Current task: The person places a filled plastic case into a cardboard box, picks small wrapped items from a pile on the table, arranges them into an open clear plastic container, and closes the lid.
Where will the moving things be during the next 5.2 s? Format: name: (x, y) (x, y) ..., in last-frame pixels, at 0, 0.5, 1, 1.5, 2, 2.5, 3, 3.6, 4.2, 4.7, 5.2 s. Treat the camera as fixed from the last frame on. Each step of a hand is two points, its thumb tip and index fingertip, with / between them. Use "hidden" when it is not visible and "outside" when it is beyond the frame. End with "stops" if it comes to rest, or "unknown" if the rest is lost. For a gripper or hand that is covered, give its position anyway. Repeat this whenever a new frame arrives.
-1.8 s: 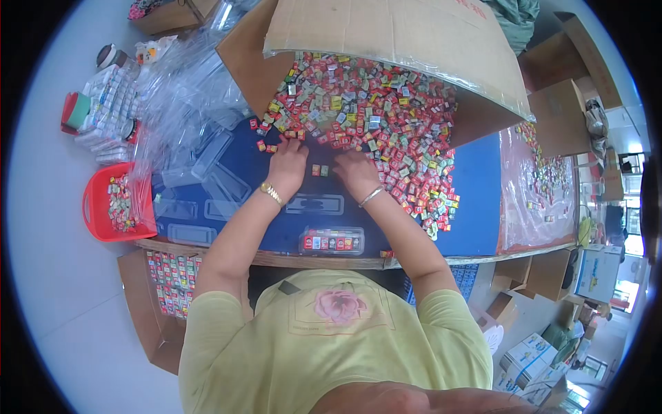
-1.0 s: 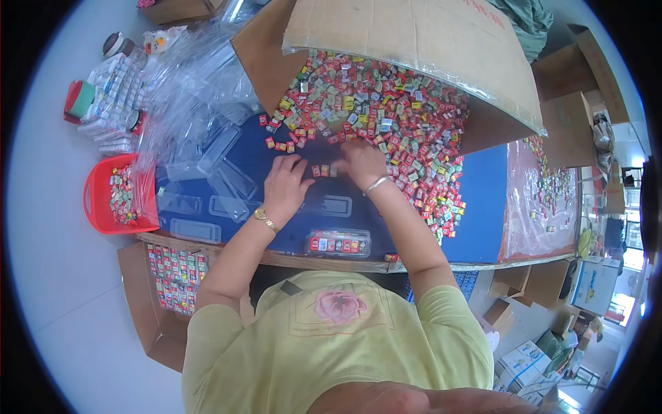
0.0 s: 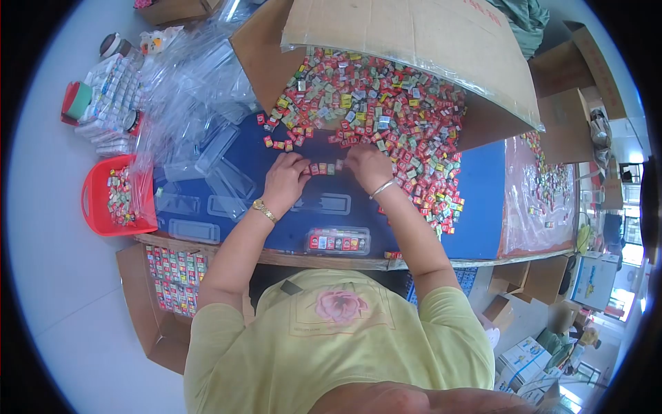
clear plastic tray: (323, 203) (323, 203) (323, 203) (323, 203) (321, 203) (319, 202) (338, 241) stops
clear plastic tray: hidden hidden hidden hidden hidden hidden hidden hidden hidden (212, 192) (298, 194)
row of small wrapped items: (326, 168) (326, 166) (316, 167) (321, 171) (321, 201) (319, 202) (338, 241) stops
left hand: (303, 177)/(307, 162) (295, 177)/(298, 166) (291, 179)/(294, 166) (309, 182)/(311, 163) (307, 207)/(311, 195) (301, 212)/(305, 191) (317, 253)/(323, 233) (355, 409)/(394, 358) (237, 183)/(240, 178) (218, 201)/(228, 191) (306, 194)/(306, 191)
right hand: (349, 158)/(354, 154) (380, 119)/(376, 114) (323, 172)/(316, 166) (336, 181)/(331, 160) (334, 210)/(331, 197) (343, 208)/(340, 194) (368, 253)/(364, 241) (371, 239)/(372, 227) (378, 220)/(379, 212) (366, 188)/(367, 182) (341, 108)/(342, 92)

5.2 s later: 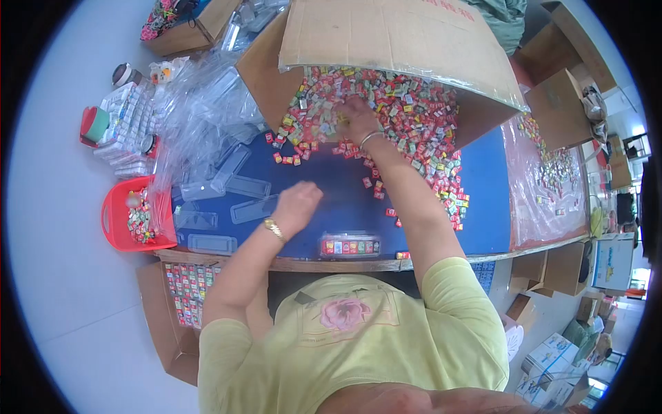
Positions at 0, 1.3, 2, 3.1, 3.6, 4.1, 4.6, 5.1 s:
clear plastic tray: (308, 203) (333, 210) stops
row of small wrapped items: hidden (341, 180) (338, 182) (333, 182) (335, 182) (332, 181) (328, 181) (326, 182)
left hand: (316, 202)/(315, 199) (330, 163)/(330, 153) (326, 184)/(319, 176) (313, 184)/(320, 171) (325, 189)/(328, 172) (328, 188)/(326, 176) (314, 191)/(315, 176) (309, 191)/(312, 181)
right hand: (342, 121)/(341, 106) (349, 161)/(350, 154) (335, 167)/(331, 162) (341, 161)/(335, 154) (350, 168)/(348, 160) (336, 182)/(335, 174) (330, 149)/(327, 143) (341, 154)/(341, 150)

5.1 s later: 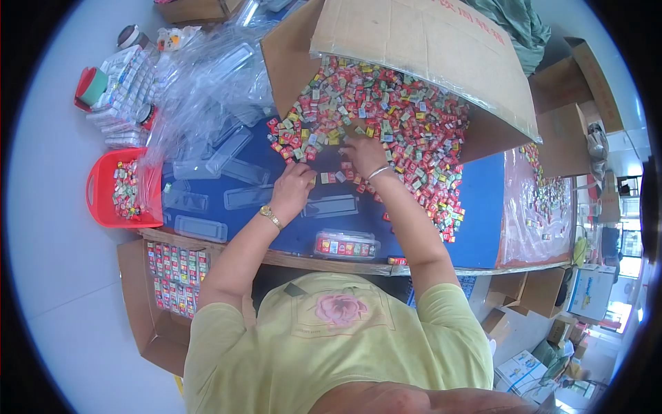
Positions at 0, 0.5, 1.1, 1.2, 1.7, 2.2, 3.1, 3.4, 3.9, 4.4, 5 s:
clear plastic tray: (331, 206) (331, 206) (331, 206) (331, 206) (331, 206) (331, 206) (330, 208) (336, 217) (346, 247) stops
clear plastic tray: (249, 197) (249, 197) (249, 197) (249, 197) (249, 197) (249, 197) (249, 197) (249, 197) (254, 195) (318, 208) (320, 208)
row of small wrapped items: (328, 178) (328, 179) (323, 180) (325, 179) (330, 177) (330, 193) (330, 208) (336, 217) (346, 248) stops
left hand: (310, 185)/(315, 175) (310, 187)/(314, 177) (307, 189)/(310, 171) (309, 190)/(313, 172) (317, 187)/(320, 169) (318, 202)/(322, 188) (309, 221)/(312, 201) (314, 236)/(322, 211) (254, 210)/(253, 200) (317, 200)/(319, 193) (340, 172)/(343, 162)
right hand: (346, 151)/(347, 146) (343, 164)/(340, 161) (338, 176)/(335, 168) (342, 183)/(337, 172) (352, 183)/(347, 168) (349, 200)/(342, 188) (355, 210)/(348, 197) (367, 224)/(361, 208) (375, 226)/(376, 212) (346, 170)/(347, 162) (351, 156)/(351, 151)

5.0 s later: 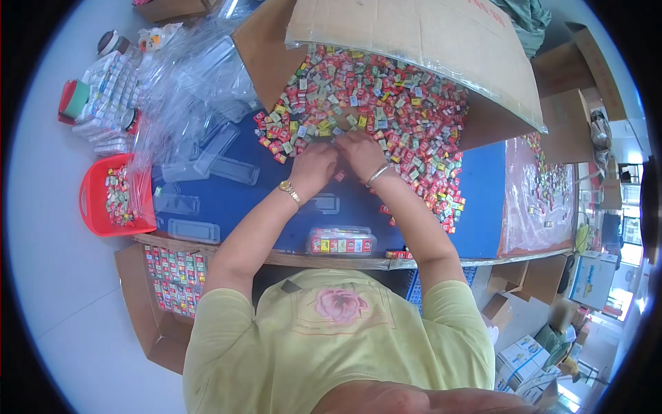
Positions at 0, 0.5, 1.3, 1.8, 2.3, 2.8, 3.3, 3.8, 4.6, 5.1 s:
left hand: (332, 165)/(336, 154) (333, 152)/(334, 141) (321, 159)/(321, 150) (314, 152)/(318, 142) (314, 174)/(320, 162) (307, 177)/(312, 168) (303, 149)/(301, 143) (304, 181)/(304, 167) (327, 179)/(327, 161) (309, 188)/(308, 164)
right hand: (343, 147)/(343, 142) (343, 177)/(347, 165) (356, 155)/(356, 148) (347, 157)/(342, 152) (342, 168)/(337, 158) (337, 145)/(334, 135) (345, 159)/(344, 154) (339, 176)/(332, 163) (351, 187)/(350, 171) (317, 187)/(312, 176)

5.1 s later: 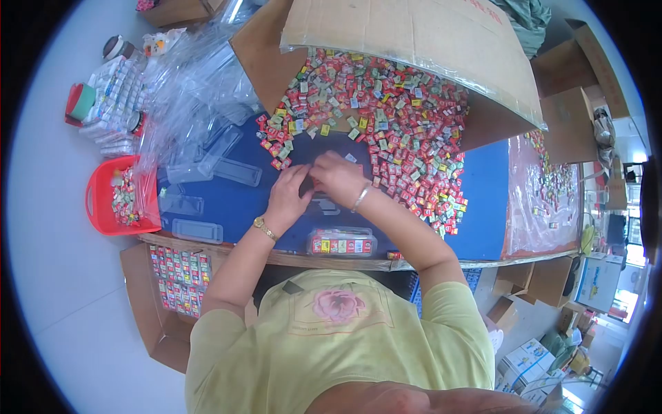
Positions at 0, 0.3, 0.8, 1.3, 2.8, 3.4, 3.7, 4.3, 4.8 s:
row of small wrapped items: (321, 176) (323, 174) (332, 171) (334, 170) (333, 175) (312, 206) (307, 208) (297, 204) (296, 204)
left hand: (310, 189)/(309, 166) (305, 189)/(304, 166) (319, 185)/(321, 164) (321, 183)/(321, 165) (317, 185)/(322, 173) (295, 214)/(298, 203) (300, 215)/(303, 204) (288, 215)/(289, 198) (286, 220)/(284, 205)
right hand: (318, 189)/(313, 177) (346, 171)/(337, 153) (363, 171)/(353, 155) (361, 166)/(349, 153) (352, 179)/(345, 170) (331, 215)/(325, 202) (321, 221)/(312, 210) (308, 223)/(302, 221) (302, 207)/(299, 199)

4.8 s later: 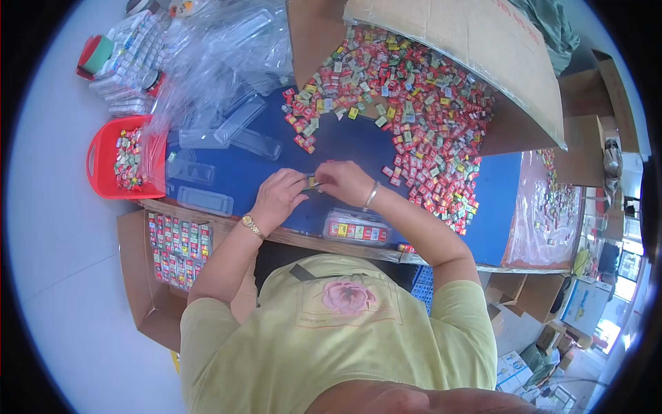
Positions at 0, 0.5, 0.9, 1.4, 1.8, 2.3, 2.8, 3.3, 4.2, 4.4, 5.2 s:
clear plastic tray: (323, 184) (321, 184) (321, 185) (324, 183) (327, 183) (325, 183) (340, 196) (361, 233) (362, 233) (362, 234) (358, 229)
row of small wrapped items: (317, 183) (308, 185) (306, 187) (325, 182) (327, 182) (325, 183) (341, 198) (362, 235) (363, 235) (363, 236) (359, 233)
left hand: (303, 199)/(304, 184) (302, 199)/(300, 186) (302, 199)/(299, 186) (304, 200)/(303, 184) (314, 200)/(318, 186) (311, 200)/(311, 180) (318, 212)/(323, 183) (339, 245)/(351, 223) (350, 245)/(353, 240) stops
right hand: (322, 187)/(320, 179) (310, 183)/(311, 177) (307, 190)/(305, 182) (336, 162)/(338, 156) (333, 176)/(332, 170) (339, 181)/(343, 170) (372, 207)/(375, 196) (383, 249)/(386, 237) (376, 232)/(382, 227) (378, 236)/(381, 230) (363, 241)/(368, 235)

